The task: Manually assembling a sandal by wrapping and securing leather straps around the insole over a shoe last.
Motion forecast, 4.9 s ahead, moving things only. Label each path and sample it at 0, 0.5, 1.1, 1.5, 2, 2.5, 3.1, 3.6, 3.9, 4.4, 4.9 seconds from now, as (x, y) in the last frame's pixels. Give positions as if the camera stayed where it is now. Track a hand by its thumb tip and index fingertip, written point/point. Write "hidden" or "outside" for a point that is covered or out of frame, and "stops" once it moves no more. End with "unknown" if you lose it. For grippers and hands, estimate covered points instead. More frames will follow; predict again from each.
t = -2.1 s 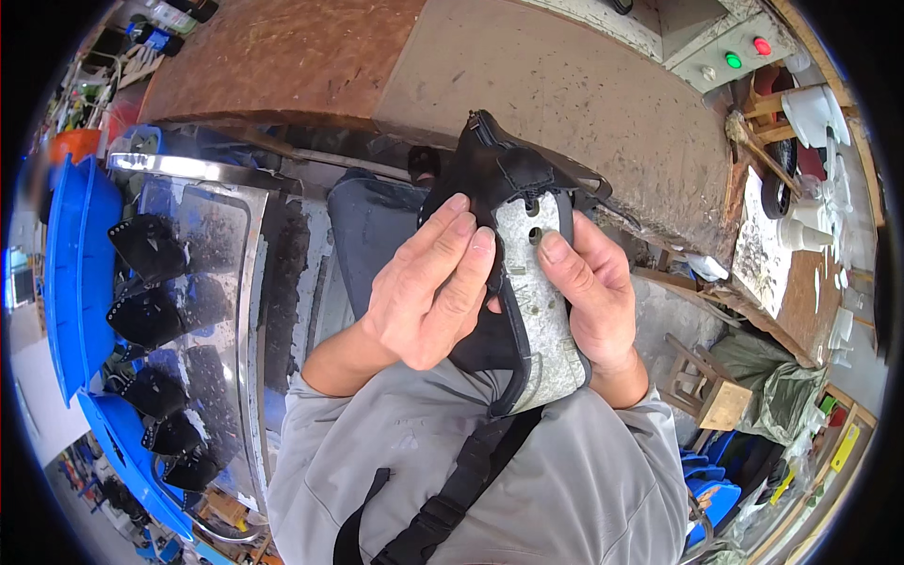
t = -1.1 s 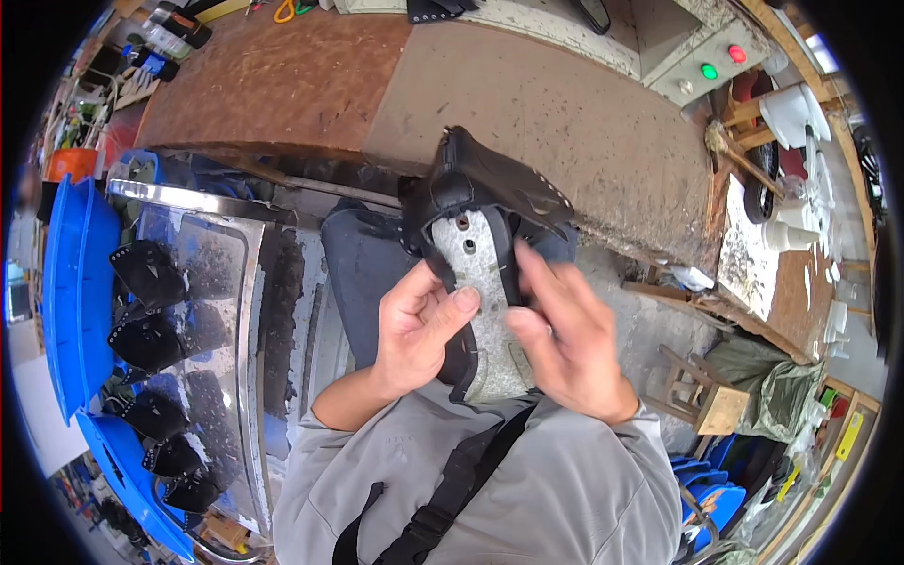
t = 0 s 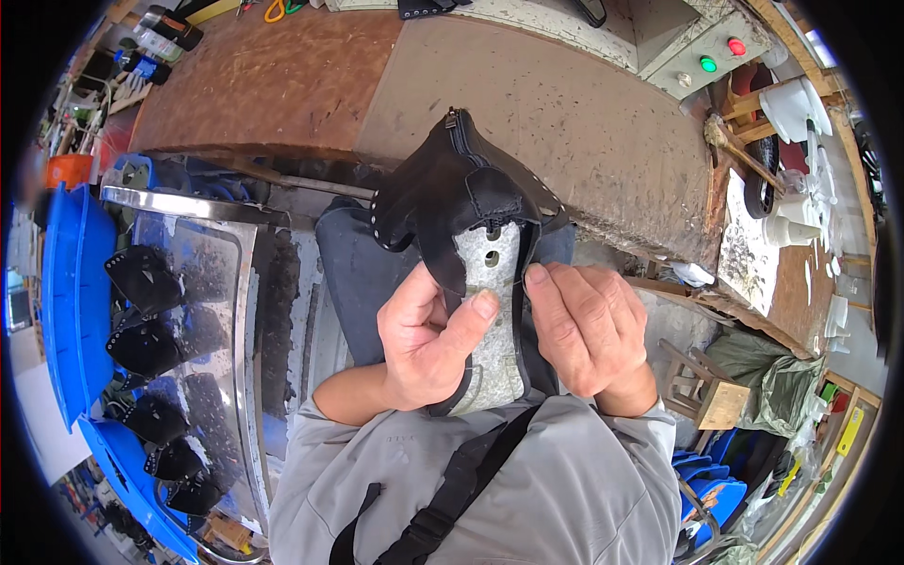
black leather sandal with gray insole: (487, 268) (473, 262) (474, 269) (463, 248) (491, 248) (459, 304) (467, 314) (478, 303) (477, 306) (490, 300) (510, 265)
left hand: (488, 304)/(483, 247) (465, 306)/(471, 261) (470, 300)/(468, 249) (484, 297)/(485, 268) (451, 198)/(477, 155) (425, 256)/(433, 198) (450, 278)/(466, 246) (451, 263)/(490, 214) (472, 277)/(492, 220) (481, 324)/(499, 215) (518, 381)/(545, 273)
right hand: (543, 306)/(546, 269) (564, 240)/(555, 225) (497, 262)/(531, 244) (479, 269)/(464, 234) (506, 195)/(485, 188) (485, 245)/(450, 246) (456, 332)/(439, 282) (512, 295)/(465, 268) (499, 300)/(468, 267) (498, 304)/(472, 279) (494, 365)/(483, 310)

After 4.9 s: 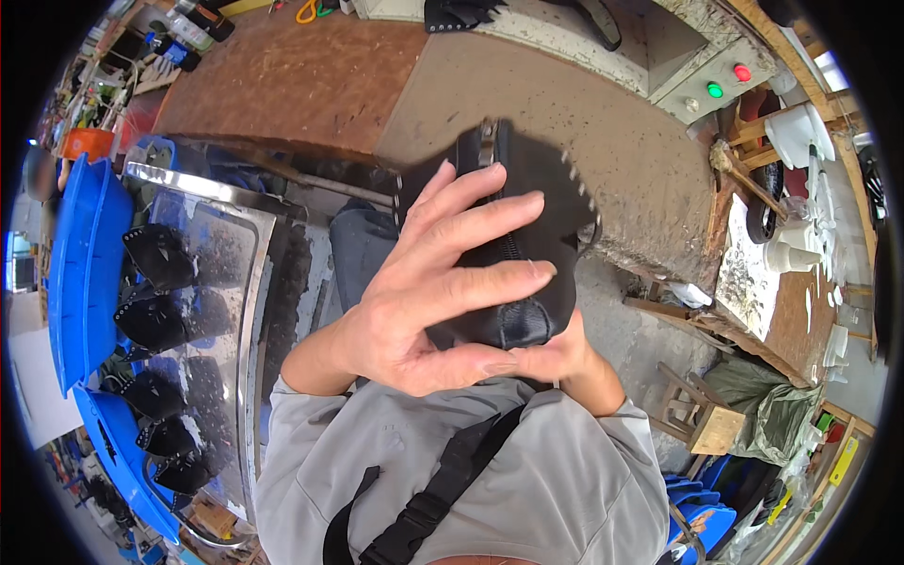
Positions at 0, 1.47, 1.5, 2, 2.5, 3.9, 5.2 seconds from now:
black leather sandal with gray insole: (508, 261) (431, 256) (431, 257) (433, 278) (434, 281) (449, 292) (413, 278)
left hand: (509, 364)/(538, 266) (412, 277)/(435, 241) (409, 273)/(431, 240) (426, 331)/(437, 253) (422, 315)/(448, 255) (448, 356)/(455, 266) (371, 297)/(419, 237)
right hand: (489, 356)/(483, 303) (540, 259)/(533, 225) (550, 262)/(545, 228) (496, 295)/(498, 277) (526, 313)/(533, 303) (493, 350)/(508, 337) (493, 319)/(469, 299)

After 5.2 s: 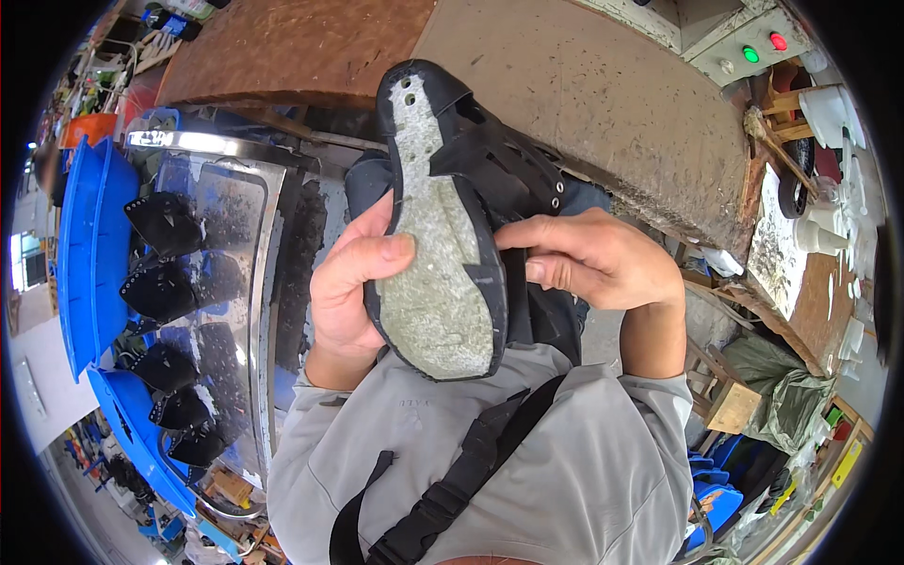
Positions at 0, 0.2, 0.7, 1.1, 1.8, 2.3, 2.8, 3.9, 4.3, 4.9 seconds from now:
black leather sandal with gray insole: (441, 226) (443, 218) (427, 204) (426, 199) (421, 211) (435, 226) (451, 236) (440, 233) (438, 228) (456, 226)
left hand: (393, 247)/(446, 180) (372, 242)/(443, 188) (399, 282)/(435, 182) (429, 330)/(444, 193) (388, 285)/(435, 181) (380, 225)/(446, 172) (376, 213)/(453, 173) (371, 210)/(455, 179) (391, 214)/(452, 168) (400, 207)/(482, 162)
right hand: (531, 274)/(503, 251) (528, 267)/(522, 254) (566, 231)/(543, 222) (548, 270)/(548, 270) (569, 235)/(561, 225) (542, 304)/(538, 287) (566, 216)/(560, 206) (482, 296)/(481, 273) (531, 276)/(541, 274) (526, 301)/(562, 285)

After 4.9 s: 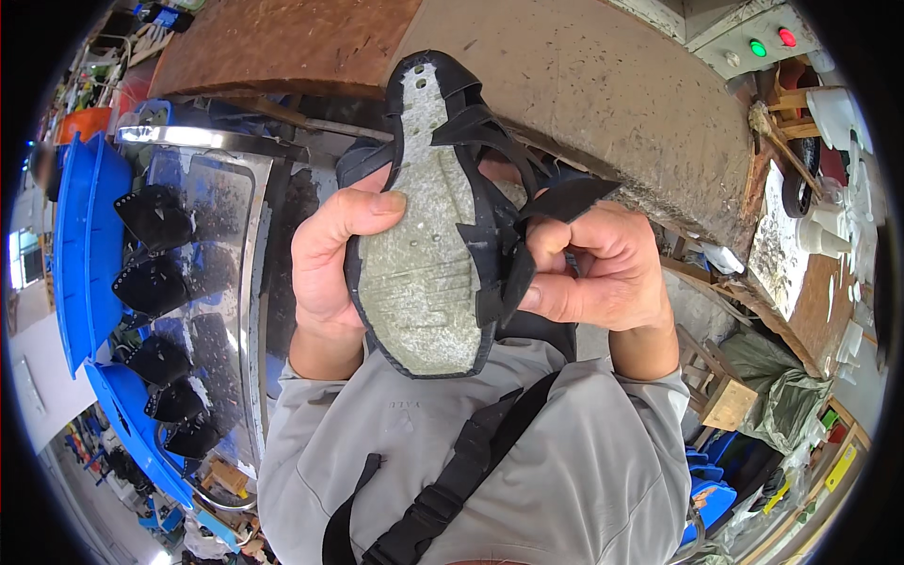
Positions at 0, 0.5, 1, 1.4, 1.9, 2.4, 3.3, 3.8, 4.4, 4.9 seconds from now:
black leather sandal with gray insole: (435, 219) (452, 206) (455, 207) (459, 209) (457, 211) (436, 181) (453, 197) (454, 195) (435, 178) (443, 195)
left hand: (375, 200)/(466, 150) (396, 179)/(495, 149) (414, 195)/(495, 155) (406, 210)/(486, 156) (429, 214)/(490, 155) (418, 204)/(452, 129) (419, 248)/(473, 153) (432, 253)/(467, 152) (415, 302)/(437, 150) (408, 311)/(447, 176)
right hand: (510, 299)/(550, 283) (519, 293)/(555, 275) (526, 302)/(559, 276) (525, 308)/(521, 291) (532, 318)/(554, 308) (495, 284)/(538, 251) (535, 271)/(544, 277) (531, 277)/(557, 283) (623, 286)/(647, 213) (552, 300)/(512, 252)

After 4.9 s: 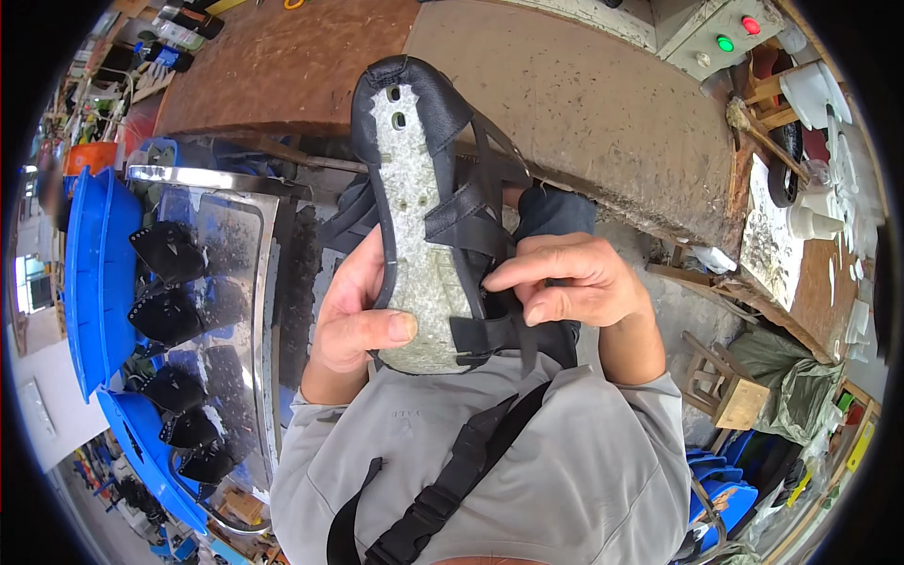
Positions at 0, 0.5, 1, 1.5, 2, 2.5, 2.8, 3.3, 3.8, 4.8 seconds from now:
black leather sandal with gray insole: (428, 226) (438, 232) (434, 223) (440, 230) (440, 226) (438, 218) (433, 214) (398, 178) (407, 185) (402, 283)
left hand: (402, 328)/(432, 209) (356, 289)/(435, 205) (431, 333)/(443, 212) (432, 349)/(454, 233) (435, 350)/(458, 232) (429, 361)/(463, 233) (432, 353)/(444, 226) (440, 258)/(419, 156) (421, 224)/(455, 208) (353, 235)/(380, 227)
right hand: (532, 312)/(493, 272) (543, 292)/(512, 284) (527, 275)/(507, 300) (504, 313)/(524, 321) (500, 317)/(518, 322) (505, 330)/(524, 321) (478, 313)/(523, 294) (609, 222)/(580, 202) (594, 209)/(558, 180) (472, 319)/(434, 284)

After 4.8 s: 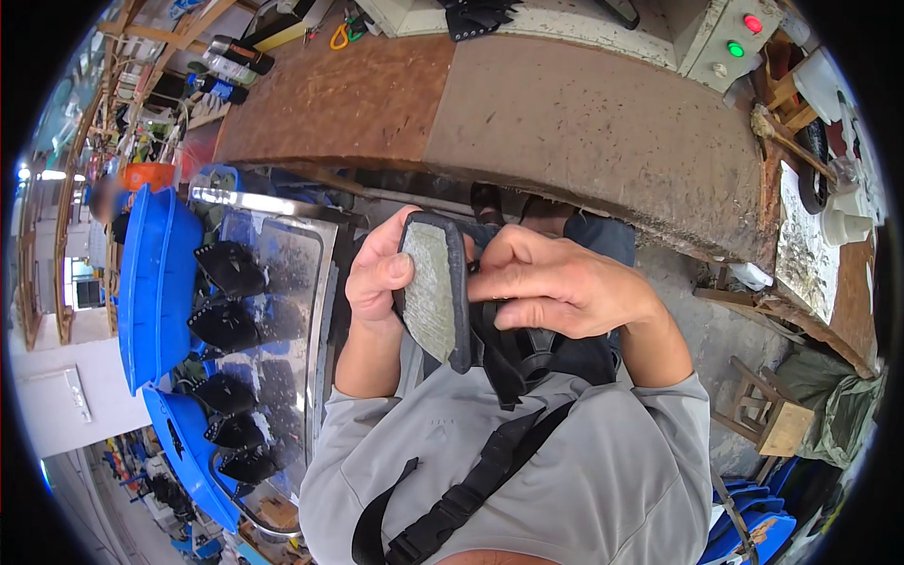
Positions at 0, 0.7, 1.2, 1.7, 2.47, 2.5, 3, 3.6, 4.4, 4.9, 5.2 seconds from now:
black leather sandal with gray insole: (445, 297) (445, 322) (465, 331) (481, 321) (511, 317) (512, 316) (507, 316) (506, 313) (466, 287) stops
left hand: (404, 255)/(427, 249) (430, 291)/(433, 256) (466, 291)/(495, 267) (495, 278)/(507, 254) (532, 319)/(551, 271) (531, 320)/(551, 272) (520, 379)/(552, 274) (524, 354)/(554, 276) (459, 239)/(480, 201) (460, 257)/(479, 222) (456, 261)/(470, 222)
right hand: (506, 329)/(472, 298) (506, 344)/(507, 335) (530, 347)/(534, 328) (511, 340)/(539, 324) (554, 363)/(563, 333) (554, 362)/(564, 334) (547, 363)/(556, 338) (548, 361)/(552, 333) (547, 296)/(534, 267) (530, 333)/(527, 297) (567, 292)/(543, 304)

